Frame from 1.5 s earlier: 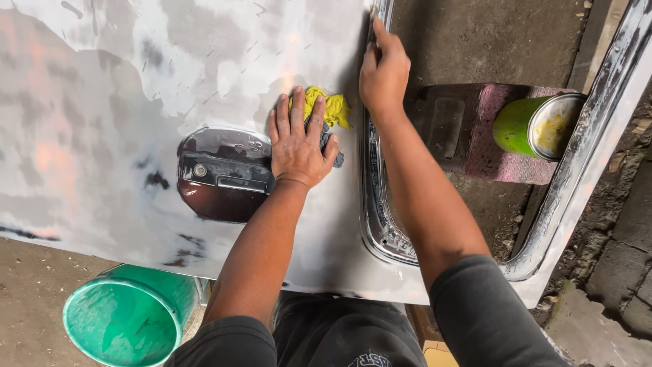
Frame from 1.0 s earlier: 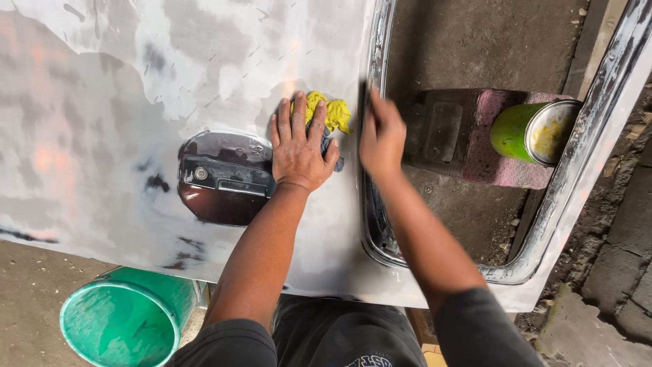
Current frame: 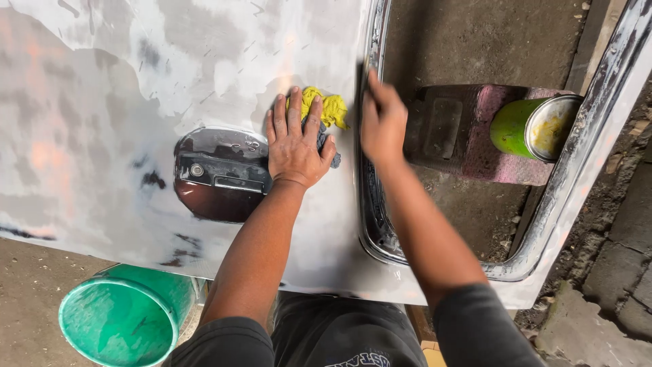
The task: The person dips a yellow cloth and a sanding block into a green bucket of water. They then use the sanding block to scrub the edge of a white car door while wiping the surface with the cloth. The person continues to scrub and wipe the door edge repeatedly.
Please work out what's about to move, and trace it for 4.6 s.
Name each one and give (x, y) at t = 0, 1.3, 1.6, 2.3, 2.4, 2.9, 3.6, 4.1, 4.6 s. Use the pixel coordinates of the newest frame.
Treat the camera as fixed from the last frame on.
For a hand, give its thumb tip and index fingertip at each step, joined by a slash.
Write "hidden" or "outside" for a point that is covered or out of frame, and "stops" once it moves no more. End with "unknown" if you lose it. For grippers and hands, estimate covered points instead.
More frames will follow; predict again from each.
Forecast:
small gray sanding block: (364, 80) (358, 70) (356, 140) (349, 163) (353, 116) (349, 181) (378, 148) (375, 142) (381, 94)
right hand: (370, 98)/(372, 72) (356, 98)/(361, 68) (352, 159)/(352, 133) (348, 185)/(345, 160) (351, 139)/(351, 112) (342, 201)/(346, 181) (372, 158)/(382, 146) (367, 148)/(377, 136) (373, 107)/(382, 94)

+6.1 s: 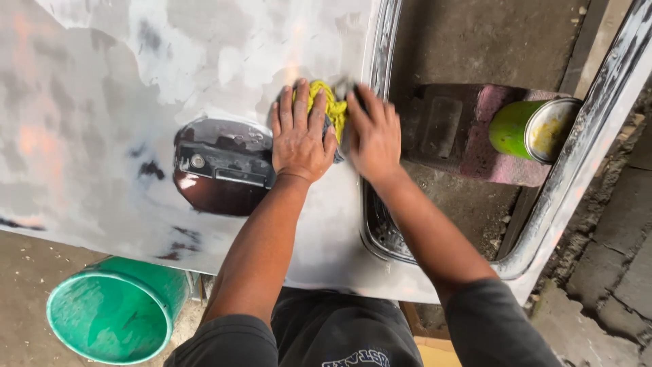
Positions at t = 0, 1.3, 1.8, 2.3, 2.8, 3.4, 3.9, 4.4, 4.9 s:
yellow and gray cloth: (322, 106) (322, 99) (300, 40) (342, 153) (375, 119) (297, 105) (269, 84) (269, 83) (263, 82)
small gray sanding block: (349, 96) (343, 151) (336, 184) (349, 217) (349, 207) (332, 100) (332, 134) (315, 142) (319, 117)
left hand: (331, 130)/(320, 90) (324, 122)/(308, 86) (308, 55)/(280, 14) (329, 176)/(335, 140) (373, 160)/(376, 122) (297, 145)/(287, 108) (275, 115)/(256, 71) (274, 114)/(256, 73) (274, 111)/(253, 68)
right hand: (354, 122)/(351, 93) (353, 176)/(340, 147) (349, 209)/(340, 184) (356, 239)/(351, 221) (348, 228)/(349, 207) (323, 128)/(334, 100) (334, 156)/(331, 135) (332, 166)/(316, 145) (339, 145)/(323, 122)

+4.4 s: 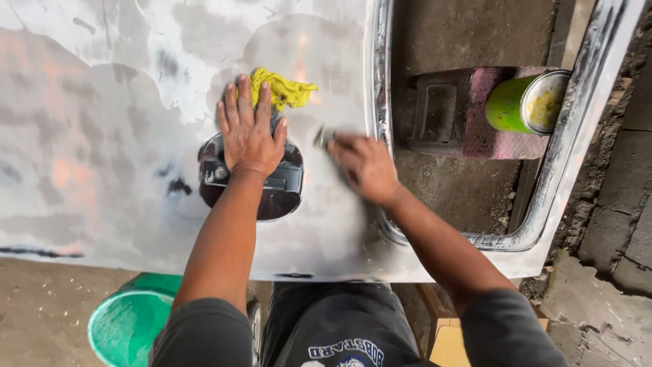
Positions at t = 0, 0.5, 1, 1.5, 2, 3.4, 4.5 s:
yellow and gray cloth: (277, 92) (273, 92) (297, 104) stops
small gray sanding block: (327, 141) (329, 117) (341, 116) (343, 106) (344, 147) (368, 84) (389, 139)
left hand: (285, 120)/(264, 84) (285, 117)/(261, 80) (318, 141)/(295, 99) stops
right hand: (346, 162)/(329, 144) (349, 142)/(333, 121) (352, 140)/(343, 121) (351, 128)/(346, 110) (360, 171)/(348, 152) (368, 101)/(374, 82) (390, 147)/(402, 135)

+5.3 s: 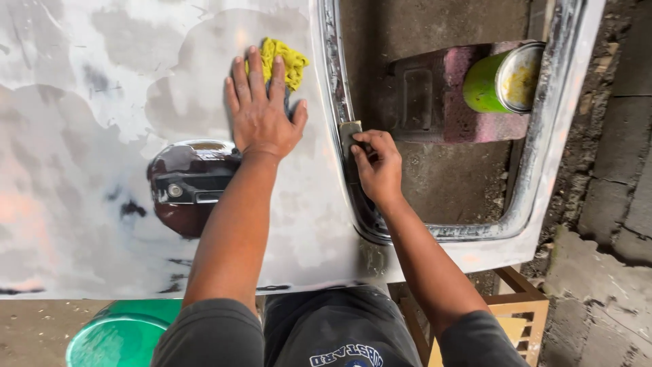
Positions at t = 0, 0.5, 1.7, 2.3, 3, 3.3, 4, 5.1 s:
yellow and gray cloth: (282, 66) (278, 69) (306, 91) (301, 94) (291, 101) stops
small gray sanding block: (350, 140) (341, 95) (339, 80) (336, 69) (338, 88) (343, 101) (352, 133) (348, 141)
left hand: (301, 101)/(273, 56) (300, 104)/(274, 58) (314, 139)/(307, 90) (306, 131)/(288, 98) (310, 133)/(300, 91) stops
right hand: (352, 145)/(354, 134) (346, 113)/(341, 97) (335, 98)/(339, 83) (333, 87)/(332, 63) (330, 116)/(336, 100) (346, 123)/(349, 104) (351, 152)/(353, 137) (350, 149)/(361, 133)

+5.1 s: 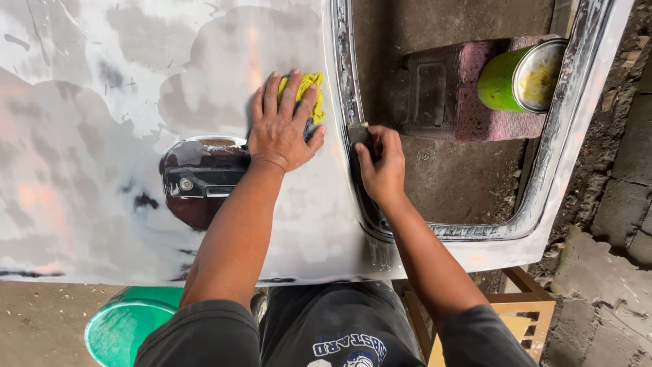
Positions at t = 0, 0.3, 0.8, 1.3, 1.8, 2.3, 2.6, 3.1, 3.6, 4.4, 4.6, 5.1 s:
small gray sanding block: (359, 139) (347, 60) (350, 70) (358, 99) (366, 103) (365, 129) (352, 45) (357, 73) (363, 109) (359, 111) (353, 69) (355, 69)
right hand: (360, 146)/(372, 131) (347, 73)/(358, 56) (352, 77)/(360, 57) (361, 105)/(368, 88) (367, 110)/(375, 95) (365, 133)/(374, 116) (353, 58)/(360, 34) (358, 81)/(365, 60) (358, 111)/(369, 99) (358, 115)/(369, 113) (352, 76)/(363, 74) (353, 76)/(363, 74)

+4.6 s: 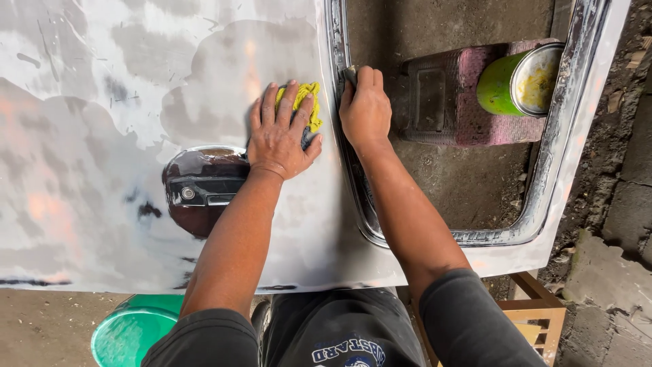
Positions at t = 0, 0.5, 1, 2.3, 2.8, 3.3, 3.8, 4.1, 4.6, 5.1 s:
yellow and gray cloth: (302, 106) (302, 107) (302, 106) (300, 104) (303, 108) (302, 112) (304, 110) (307, 110) (306, 86) (305, 89)
small gray sanding block: (349, 79) (352, 79) (354, 88) (354, 99) (360, 130) (369, 176) (375, 178) (361, 128) (362, 125) (355, 102)
left hand: (318, 137)/(308, 96) (318, 137)/(309, 97) (319, 137)/(310, 95) (319, 136)/(309, 94) (329, 136)/(308, 96) (337, 143)/(313, 101) (334, 141)/(312, 100) (335, 142)/(313, 99) (332, 117)/(315, 74) (332, 115)/(315, 74)
right hand: (349, 86)/(359, 83) (350, 85)/(360, 84) (352, 96)/(361, 92) (354, 105)/(363, 103) (358, 136)/(365, 127) (369, 182)/(375, 178) (374, 182)/(381, 176) (363, 135)/(371, 128) (360, 132)/(369, 125) (355, 109)/(366, 102)

